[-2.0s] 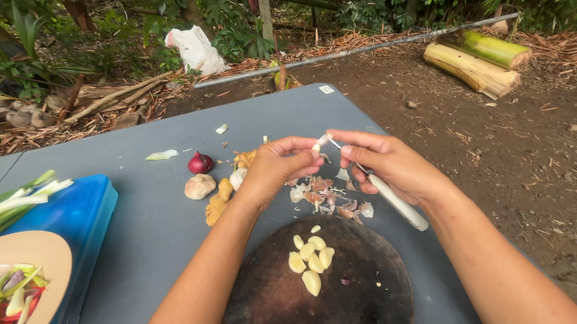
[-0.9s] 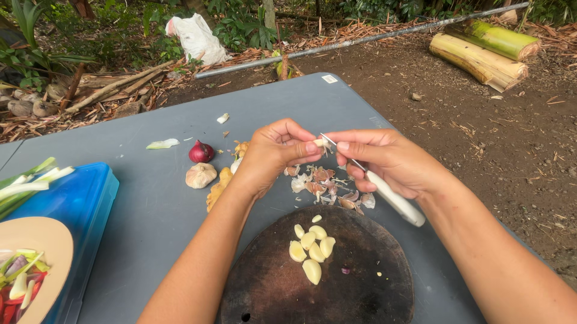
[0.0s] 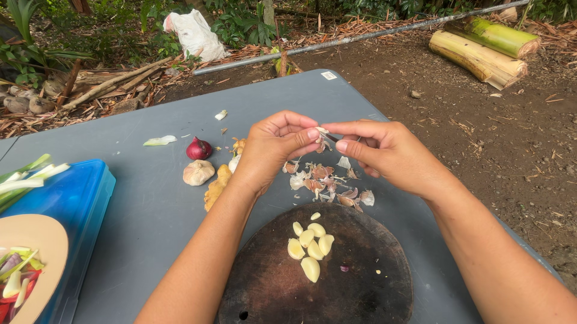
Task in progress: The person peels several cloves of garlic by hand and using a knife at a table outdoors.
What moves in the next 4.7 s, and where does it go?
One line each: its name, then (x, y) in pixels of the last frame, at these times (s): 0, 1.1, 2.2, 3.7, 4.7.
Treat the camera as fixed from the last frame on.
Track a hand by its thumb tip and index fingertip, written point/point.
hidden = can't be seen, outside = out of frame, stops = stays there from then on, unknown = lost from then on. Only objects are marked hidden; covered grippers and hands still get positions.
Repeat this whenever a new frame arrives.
white-handled paring knife: (347, 146) (373, 166) (370, 174) (346, 146) (390, 169)
left hand: (313, 130)/(314, 126) (310, 127)/(315, 122) (310, 129)/(313, 114) (313, 133)/(316, 123) (311, 135)/(312, 127)
right hand: (340, 148)/(324, 129) (341, 142)/(327, 129) (349, 133)/(327, 124) (340, 143)/(325, 124) (351, 135)/(336, 139)

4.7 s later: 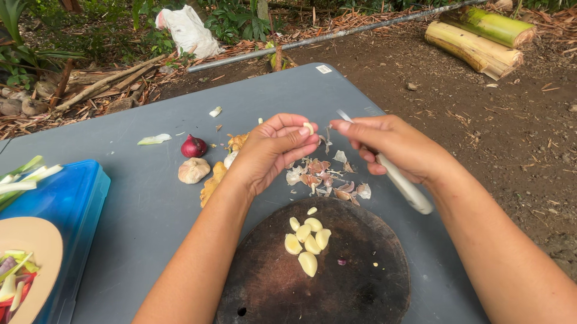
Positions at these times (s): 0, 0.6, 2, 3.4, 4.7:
white-handled paring knife: (384, 162) (372, 145) (337, 165) (359, 137) (369, 140)
tiny garlic clove: (307, 129) (324, 140) (314, 222) stops
left hand: (305, 130)/(306, 122) (322, 145)/(319, 137) (282, 168)/(296, 155) (312, 153)/(307, 145) (325, 148)/(323, 136)
right hand: (345, 129)/(330, 134) (331, 137)/(331, 139) (327, 180)/(314, 169) (328, 145)/(323, 138) (335, 142)/(333, 138)

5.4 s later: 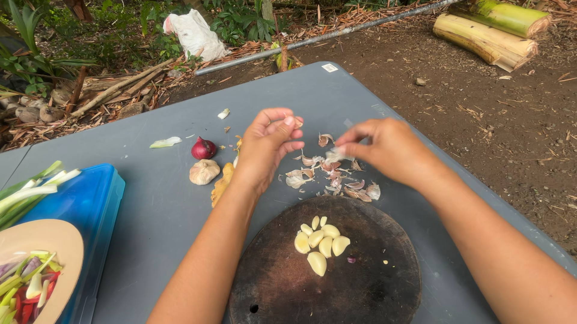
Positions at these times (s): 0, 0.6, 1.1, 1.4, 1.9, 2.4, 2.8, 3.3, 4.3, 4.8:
white-handled paring knife: hidden hidden (350, 156) (337, 143) (336, 134) (335, 130) (352, 148) (352, 148) (356, 160) (343, 164)
plump garlic clove: (295, 121) (328, 136) (309, 124) (299, 115) (315, 127) (322, 121) (326, 120) (319, 122) (305, 135) (304, 133)
left hand: (290, 119)/(292, 114) (324, 135)/(330, 141) (307, 124)/(312, 131) (297, 115)/(303, 121) (312, 127)/(314, 117) (317, 125)/(319, 119) (323, 125)/(321, 117) (299, 120)/(310, 115) (298, 136)/(303, 126) (299, 132)/(303, 127)
right hand: (342, 151)/(340, 144) (342, 126)/(341, 96) (337, 152)/(335, 118) (329, 155)/(327, 121) (330, 138)/(322, 113) (329, 135)/(321, 108) (341, 128)/(326, 114) (342, 123)/(322, 112) (337, 139)/(324, 128) (324, 148)/(308, 127)

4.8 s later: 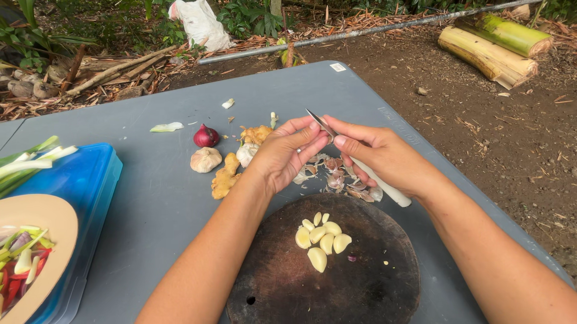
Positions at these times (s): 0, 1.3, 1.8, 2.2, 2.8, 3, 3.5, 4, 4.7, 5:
white-handled paring knife: (356, 159) (356, 161) (359, 161) (361, 158) (361, 159) (360, 159) (364, 156) (376, 151) (366, 169) (373, 146)
plump garlic clove: (316, 126) (315, 122) (318, 121) (319, 117) (313, 124) (319, 127) (316, 125) (318, 138) (330, 206) (330, 206)
left hand: (312, 124)/(316, 121) (311, 125)/(313, 110) (313, 126)/(313, 111) (311, 126)/(312, 104) (312, 126)/(312, 113) (316, 131)/(318, 117) (312, 130)/(321, 113) (315, 136)/(326, 125) (316, 195)/(337, 199) (302, 178)/(306, 164)
right hand: (338, 141)/(323, 120) (338, 142)/(322, 114) (342, 140)/(324, 116) (347, 134)/(327, 113) (347, 137)/(326, 115) (344, 137)/(325, 116) (355, 128)/(328, 120) (363, 127)/(338, 115) (366, 198)/(355, 178) (356, 163)/(348, 148)

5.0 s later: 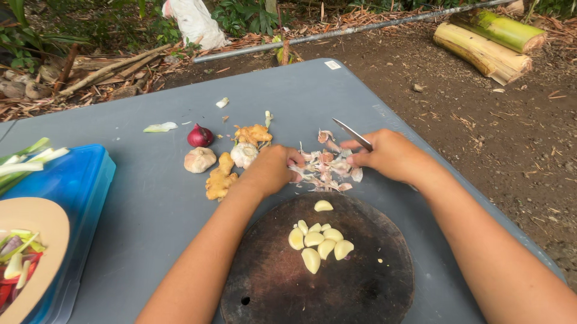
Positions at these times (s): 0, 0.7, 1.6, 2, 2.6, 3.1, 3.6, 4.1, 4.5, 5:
white-handled paring knife: (367, 145) (363, 140) (362, 144) (343, 132) (359, 152) (351, 163) (337, 141) (374, 155) (360, 157) (361, 153)
small red onion: (200, 137) (193, 134) (178, 122) (178, 122) (212, 133) (286, 190) (265, 184) stops
white garlic bulb: (244, 155) (244, 155) (250, 158) (310, 132) (345, 153) (335, 172) (313, 153) (305, 181) (287, 218) (287, 236)
pinkish garlic clove: hidden hidden hidden hidden hidden hidden hidden (345, 156) (335, 172) (335, 170)
unpeeled garlic clove with stem tip: hidden hidden hidden hidden hidden hidden hidden (350, 160) (341, 177) (339, 176)
pile of garlic skins: (325, 169) (317, 182) stops
left hand: (297, 179)/(301, 164) (241, 145)/(244, 142) (251, 183)/(259, 150) (313, 143)/(313, 136) (223, 139)/(220, 130) (300, 200)/(299, 193) (319, 149)/(316, 138) (308, 176)/(323, 167) (301, 203)/(315, 192) (327, 218)/(328, 208)
right hand: (350, 163)/(342, 147) (349, 156)/(349, 151) (341, 166)/(352, 165) (322, 138)/(317, 121) (347, 162)/(353, 153) (337, 169)/(338, 176) (326, 142)/(318, 145) (346, 149)/(329, 156) (336, 167)/(330, 172) (335, 166)/(328, 168)

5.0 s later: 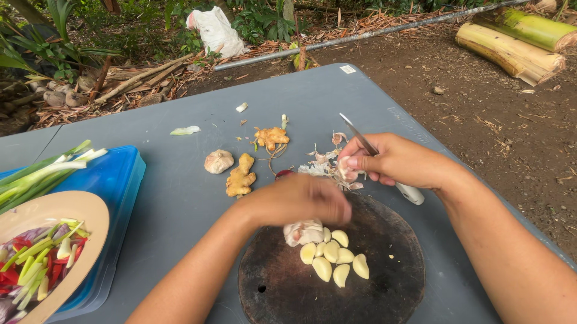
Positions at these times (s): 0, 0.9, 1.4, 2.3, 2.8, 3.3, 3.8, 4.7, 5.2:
white-handled paring knife: (372, 151) (357, 179) (331, 156) (324, 147) (351, 167) (354, 169) (363, 162) (353, 175) (355, 177)
pinkish garlic clove: (347, 167) (302, 153) (311, 153) (314, 148) (316, 145) (318, 154) (310, 149) stops
unpeeled garlic clove with stem tip: (351, 172) (341, 218) stops
left hand: (339, 211)/(341, 203) (300, 150)/(301, 147) (309, 154)/(311, 144) (312, 151)/(311, 145) (310, 155)/(313, 144) (319, 158)/(320, 145) (306, 153)/(308, 139) stops
right hand: (348, 163)/(341, 165) (342, 210)/(332, 194) (330, 165)/(320, 139) (327, 153)/(318, 139) (334, 146)/(317, 140) (337, 149)/(319, 148) (346, 144)/(328, 125) (333, 161)/(312, 143) (332, 165)/(310, 142)

